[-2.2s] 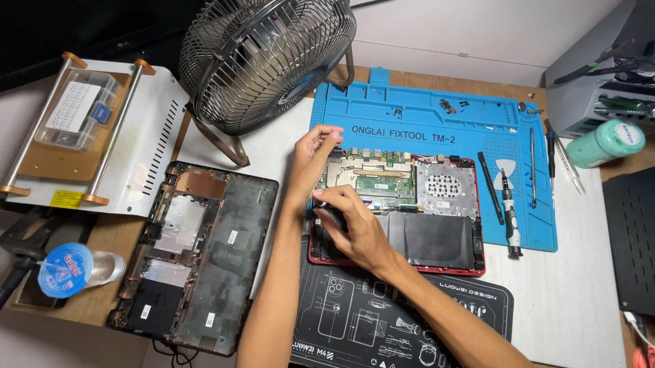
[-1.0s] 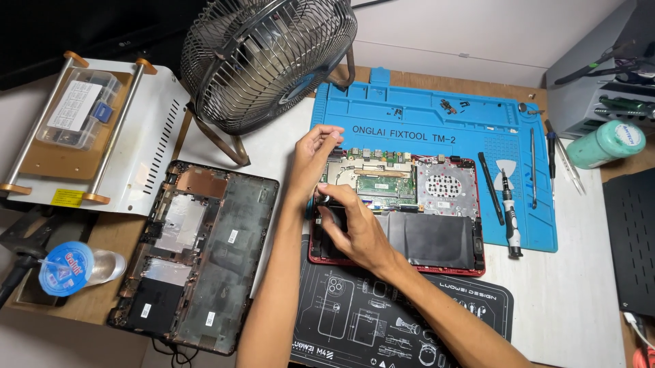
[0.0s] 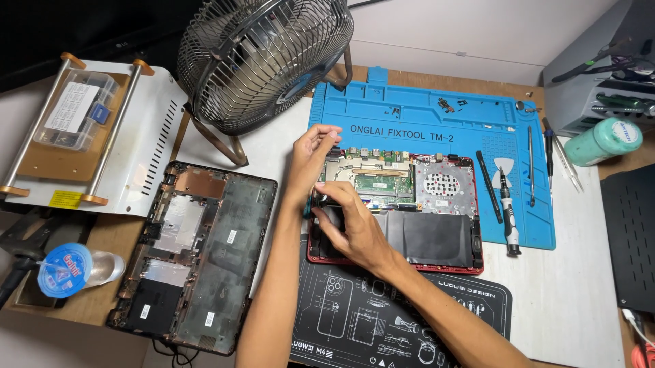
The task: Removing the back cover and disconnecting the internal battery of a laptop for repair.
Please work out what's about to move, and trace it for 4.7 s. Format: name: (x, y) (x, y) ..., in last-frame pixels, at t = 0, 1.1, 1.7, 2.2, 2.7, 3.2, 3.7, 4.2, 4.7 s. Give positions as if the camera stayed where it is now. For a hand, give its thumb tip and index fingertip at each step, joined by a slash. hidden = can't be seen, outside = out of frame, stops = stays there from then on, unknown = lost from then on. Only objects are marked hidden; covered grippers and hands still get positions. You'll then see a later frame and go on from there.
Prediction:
black precision screwdriver with silver cap: (329, 202) (331, 203) (333, 202) (387, 160) (403, 155) (402, 154) (419, 161) (521, 210) (509, 208)
left hand: (335, 132)/(341, 128) (336, 132)/(342, 127) (335, 132)/(341, 128) (344, 135)/(350, 133) (365, 160)/(364, 158) (362, 164)/(362, 162) (352, 157)/(351, 163) (352, 155)/(349, 167) (357, 152)/(356, 160)
right hand: (320, 211)/(316, 185) (321, 211)/(317, 184) (325, 209)/(325, 179) (382, 164)/(394, 151) (396, 157)/(410, 148) (395, 156)/(409, 148) (410, 169)/(424, 150) (502, 213)/(554, 206) (493, 214)/(530, 200)

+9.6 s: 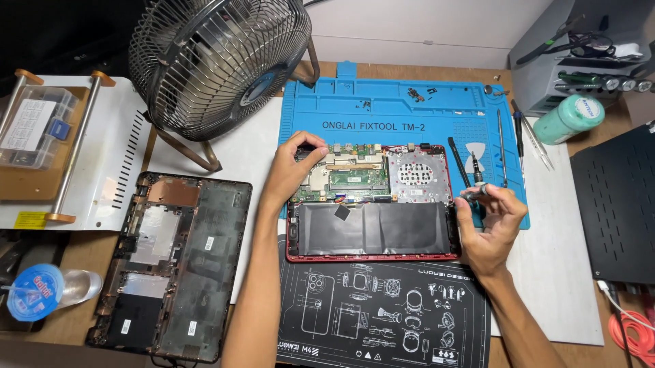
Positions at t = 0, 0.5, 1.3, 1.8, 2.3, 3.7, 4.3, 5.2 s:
left hand: (327, 151)/(326, 149) (349, 154)/(349, 154) (448, 196)/(446, 194) (445, 209)/(443, 204) stops
right hand: (461, 200)/(494, 185) (463, 199)/(494, 182) (466, 201)/(496, 186) (461, 201)/(493, 186) (468, 199)/(497, 184) (464, 203)/(502, 190) (468, 200)/(508, 186) (471, 201)/(508, 185)

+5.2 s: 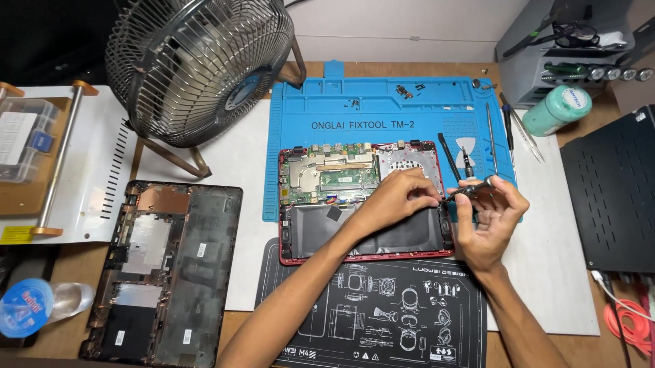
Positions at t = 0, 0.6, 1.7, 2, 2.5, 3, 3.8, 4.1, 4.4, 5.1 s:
left hand: (437, 206)/(435, 201) (436, 206)/(434, 204) (302, 112)/(303, 114) (301, 107)/(303, 110) (297, 108)/(296, 107) (287, 116)/(295, 117) (304, 131)/(304, 126) stops
right hand: (462, 195)/(497, 177) (460, 195)/(499, 183) (458, 200)/(494, 191) (459, 201)/(494, 192) (455, 202)/(490, 193) (453, 202)/(488, 192) (453, 202)/(489, 191) (455, 201)/(492, 191) (459, 198)/(483, 181) (460, 197)/(470, 186)

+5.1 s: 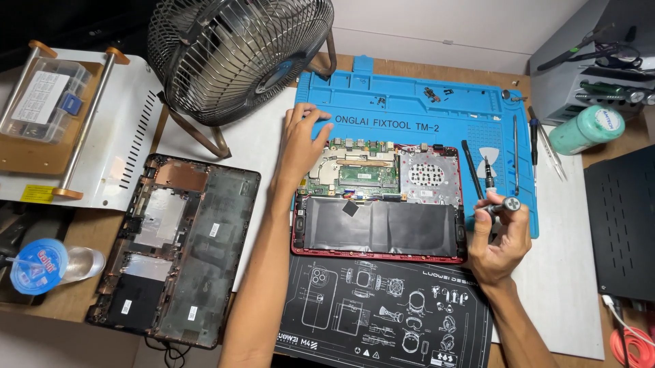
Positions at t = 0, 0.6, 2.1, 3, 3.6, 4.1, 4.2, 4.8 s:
black precision screwdriver with silver cap: (495, 208) (482, 207) (467, 237) (459, 228) (457, 229) (457, 227) (458, 230) (471, 240)
left hand: (329, 127)/(328, 120) (330, 126)/(329, 121) (330, 127)/(329, 120) (330, 126)/(330, 121) (330, 127)/(330, 121) (330, 126)/(331, 121) (329, 125)/(331, 121) (332, 208)/(341, 202)
right hand: (482, 207)/(493, 197) (478, 207)/(478, 193) (459, 207)/(453, 207) (450, 203)/(445, 204) (448, 207)/(446, 203) (445, 207)/(452, 207) (446, 206)/(455, 206) (461, 214)/(472, 217)

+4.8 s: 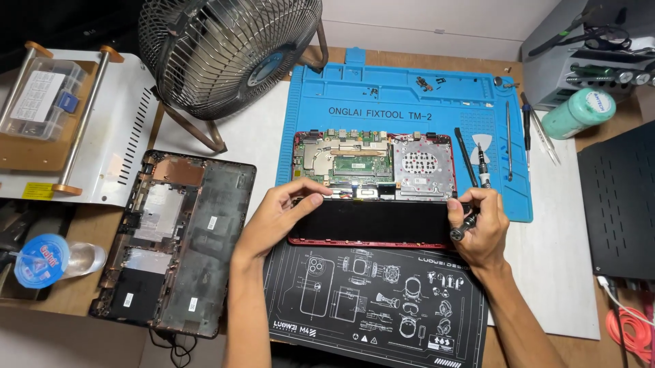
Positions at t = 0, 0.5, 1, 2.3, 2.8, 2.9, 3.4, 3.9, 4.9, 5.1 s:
black precision screwdriver with silver cap: (465, 225) (466, 225) (467, 229) (484, 234) (484, 222) (485, 221) (482, 220) (484, 224) (473, 219) (436, 221)
flat black laptop battery: (372, 221) (373, 219) (375, 215) (387, 189) (392, 185) (393, 185) (390, 188) (390, 186) (371, 276) (367, 283)
left hand: (324, 193)/(333, 188) (310, 209)/(314, 187) (307, 201)/(309, 193) (305, 198)/(313, 184) (309, 201)/(299, 170) (308, 201)/(304, 175) (306, 206)/(304, 184) (318, 212)/(302, 177) (355, 209)/(343, 214) (359, 216)/(355, 216)
right hand: (454, 199)/(465, 202) (453, 197)/(463, 200) (452, 199)/(456, 205) (465, 214)/(471, 204) (478, 190)/(478, 190) (479, 189)/(478, 190) (476, 189)/(473, 187) (479, 191)/(475, 188) (436, 207)/(422, 210) (394, 214)/(395, 230)

